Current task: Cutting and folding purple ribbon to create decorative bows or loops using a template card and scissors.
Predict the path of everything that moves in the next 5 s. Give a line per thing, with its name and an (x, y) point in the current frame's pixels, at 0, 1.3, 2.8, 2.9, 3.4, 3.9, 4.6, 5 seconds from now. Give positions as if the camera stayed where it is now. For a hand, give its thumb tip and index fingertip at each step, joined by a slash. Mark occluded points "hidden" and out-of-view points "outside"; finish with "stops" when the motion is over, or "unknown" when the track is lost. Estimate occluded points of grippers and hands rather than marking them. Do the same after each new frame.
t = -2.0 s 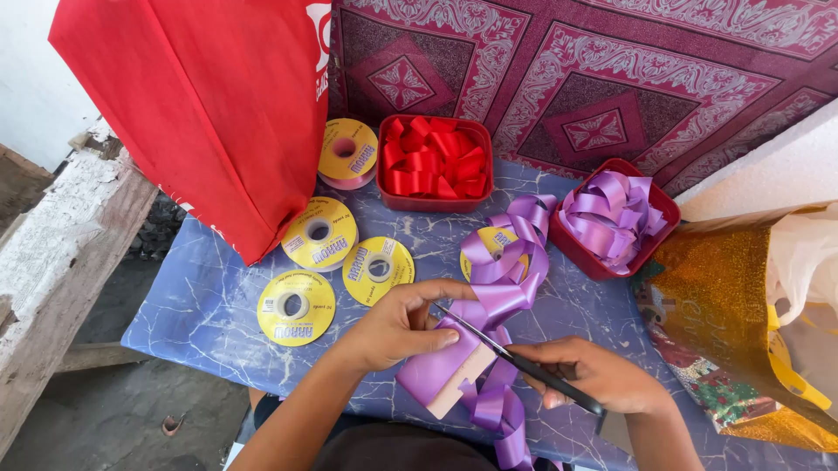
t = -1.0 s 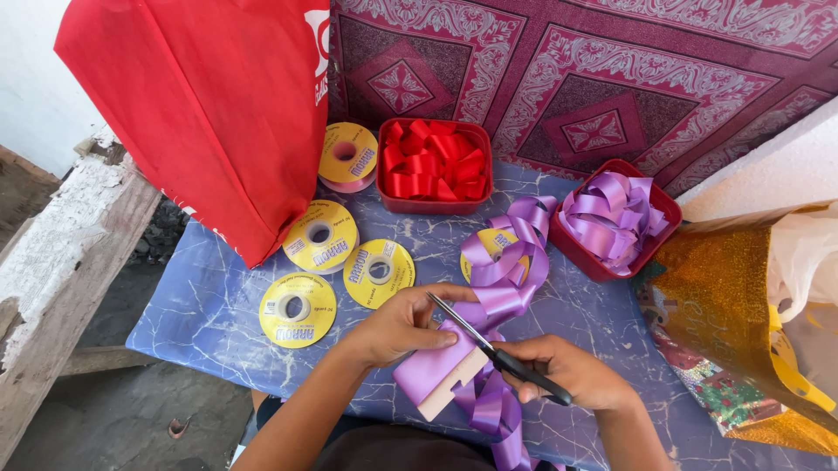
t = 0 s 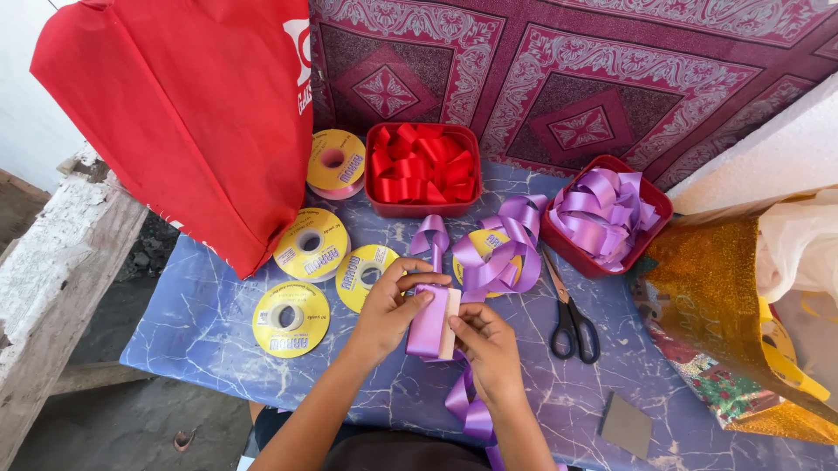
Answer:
black-handled scissors: (566, 306) (566, 306) (562, 323) (562, 325) (533, 372) (450, 371) (466, 344) (461, 345)
pale pink template card: (445, 323) (463, 295) stops
folded purple ribbon loop: (427, 321) (428, 311) (396, 283) (400, 282) (408, 279) (418, 265) (443, 285) (438, 285)
left hand: (435, 293)/(431, 272) (424, 287)/(418, 261) (383, 274)/(399, 285) (388, 273)/(401, 285) (396, 263)/(406, 283) (401, 269)/(401, 285) (426, 282)/(431, 299) (421, 281)/(422, 299)
right hand: (451, 318)/(451, 313) (433, 315)/(439, 296) (550, 358)/(573, 325) (554, 365)/(583, 335) (503, 447)/(490, 390) (478, 417)/(421, 392) (494, 379)/(433, 360) (484, 381)/(435, 371)

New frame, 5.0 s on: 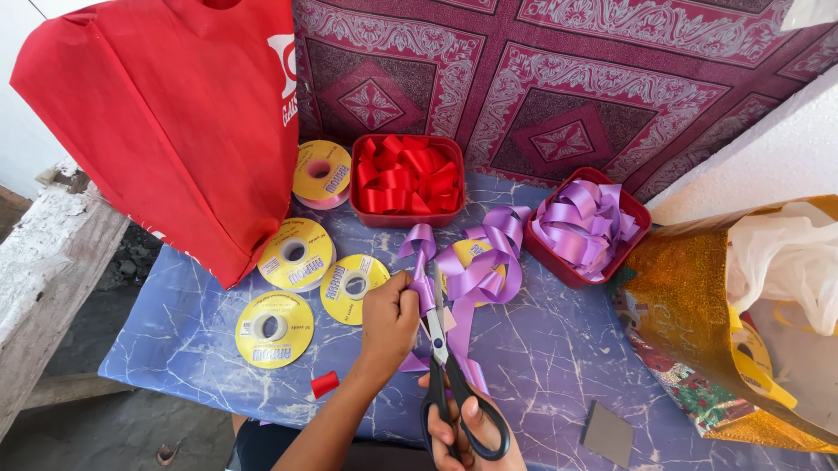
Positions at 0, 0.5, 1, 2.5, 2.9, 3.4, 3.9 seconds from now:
black-handled scissors: (441, 357) (447, 355) (452, 345) (503, 312) (508, 312) (508, 300) (435, 373)
folded purple ribbon loop: (423, 296) (430, 303) (440, 313) (413, 287) (445, 355) (441, 313) (405, 260)
left hand: (406, 292)/(406, 310) (415, 299)/(416, 316) (425, 309)/(425, 325) (421, 295)/(426, 280) (441, 348)/(457, 349) (434, 311)/(447, 308) (391, 270)/(402, 272)
right hand: (466, 393)/(419, 382) (479, 388)/(423, 378) (493, 371)/(422, 372) (501, 359)/(475, 311) (464, 341)/(473, 318) (453, 314)/(482, 293) (441, 395)/(401, 397)

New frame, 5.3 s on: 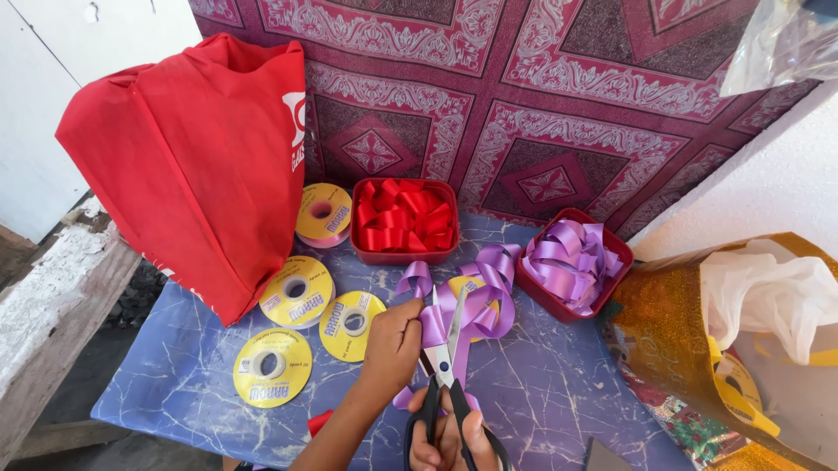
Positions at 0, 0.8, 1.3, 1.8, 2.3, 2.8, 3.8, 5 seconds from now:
black-handled scissors: (445, 379) hidden hidden (461, 383) (486, 314) stops
folded purple ribbon loop: (433, 326) (440, 343) (434, 348) (424, 345) (447, 363) (559, 273) hidden hidden
long purple ribbon: (465, 366) (465, 366) (465, 366) (465, 366) (465, 366) (465, 366) (426, 367) (474, 343)
left hand: (414, 320)/(412, 336) (424, 334)/(421, 352) (416, 343)/(413, 359) (407, 341)/(410, 354) (424, 353)/(431, 354) (388, 341)/(393, 315) (388, 351)/(396, 333) (473, 422)/(468, 388)

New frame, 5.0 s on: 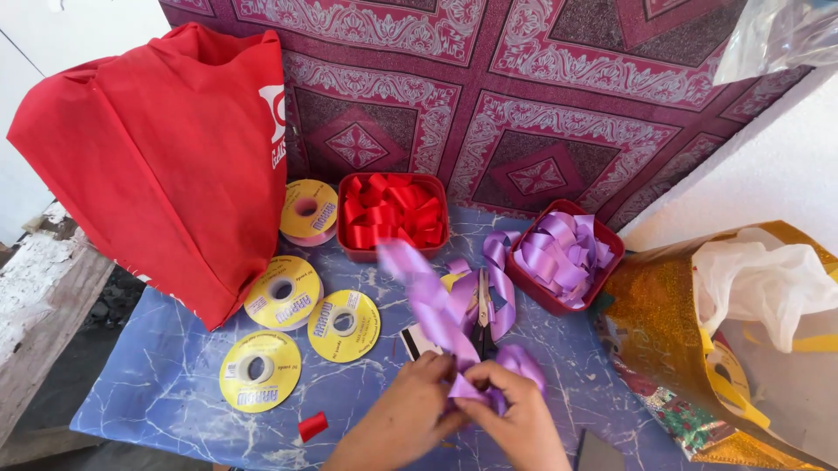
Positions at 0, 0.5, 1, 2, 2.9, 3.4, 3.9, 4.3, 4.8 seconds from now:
pale pink template card: (419, 341) (419, 341) (419, 341) (419, 341) (405, 388) (391, 361) (397, 357) (413, 346) (418, 357)
long purple ribbon: (458, 353) (421, 414) (459, 340) (420, 418) (396, 425) (386, 410) (419, 418) (399, 385) (408, 384)
left hand: (464, 420)/(459, 385) (194, 310)/(185, 291) (395, 359)/(415, 329) (234, 302)/(227, 259) (328, 363)/(325, 345) (359, 373)/(375, 339) (405, 389)/(406, 323) (386, 383)/(395, 353) (389, 392)/(422, 366)
right hand: (464, 403)/(463, 391) (597, 395)/(582, 370) (452, 377)/(469, 320) outside (421, 377)/(432, 384) (426, 352)/(417, 335) (402, 371)/(406, 344) (438, 346)/(446, 326) (449, 340)/(454, 314)

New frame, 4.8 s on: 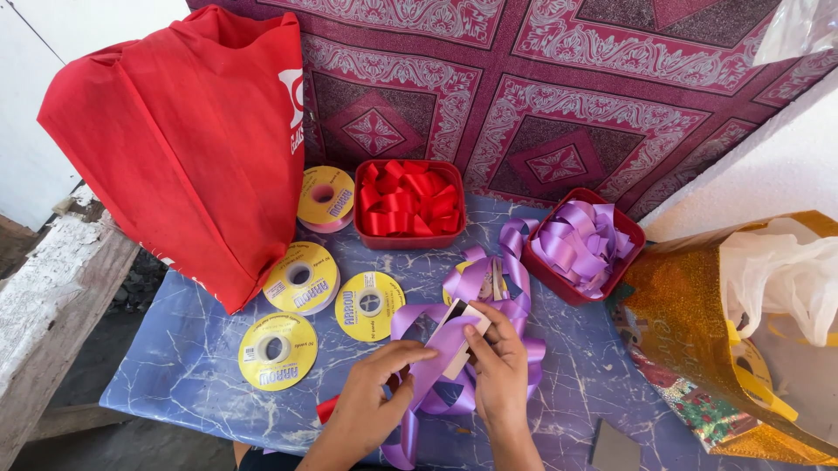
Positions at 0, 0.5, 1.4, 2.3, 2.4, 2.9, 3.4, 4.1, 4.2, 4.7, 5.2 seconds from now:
pale pink template card: (460, 335) (457, 352) (464, 363) (442, 370) (437, 380) (429, 383) (426, 386) (437, 394) (437, 394) (444, 358) (433, 368)
long purple ribbon: (428, 370) (432, 373) (438, 357) (420, 330) (420, 331) (426, 332) (426, 333) (424, 335) (422, 335) (430, 341) (418, 350)
left hand: (408, 378)/(441, 353) (415, 384)/(444, 361) (408, 350)/(422, 354) (418, 337)/(404, 288) (418, 337)/(405, 288) (425, 339)/(414, 289) (422, 343)/(418, 291) (421, 335)/(412, 283) (421, 333)/(411, 280) (425, 335)/(442, 321) (420, 331)/(430, 310)
right hand: (468, 328)/(472, 303) (476, 326)/(475, 320) (478, 336)/(479, 325) (459, 342)/(445, 336) (453, 345)/(444, 338) (440, 349)/(445, 344) (432, 356)/(441, 347) (447, 378)/(430, 378) (450, 377)/(430, 379) (440, 369)/(437, 367) (461, 356)/(469, 323)

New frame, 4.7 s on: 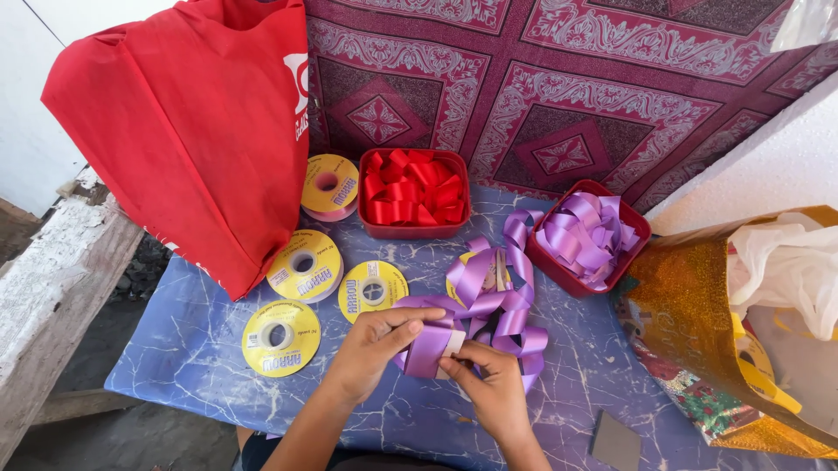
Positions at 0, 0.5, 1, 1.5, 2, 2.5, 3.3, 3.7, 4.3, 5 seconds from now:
pale pink template card: (445, 349) (433, 360) (440, 359) (436, 360) (442, 372) (442, 362) (442, 368) (444, 370) (435, 380) (423, 412)
long purple ribbon: (431, 332) (419, 341) (427, 334) (423, 340) (424, 339) (433, 336) (447, 328) (449, 333) (438, 334) (423, 287)
left hand: (425, 327)/(443, 313) (421, 323)/(431, 302) (414, 313)/(434, 305) (425, 323)/(429, 296) (418, 317)/(428, 300) (429, 334)/(438, 307) (428, 327)/(443, 306) (436, 342)/(446, 309) (430, 340)/(435, 304) (427, 123)/(440, 82)
right hand: (441, 361)/(438, 358) (461, 348)/(470, 315) (448, 365)/(438, 371) (457, 357)/(457, 334) (455, 369)/(436, 363) (447, 357)/(439, 357) (454, 368)/(447, 364) (446, 374)/(444, 378) (449, 392)/(426, 382) (422, 416)/(416, 404)

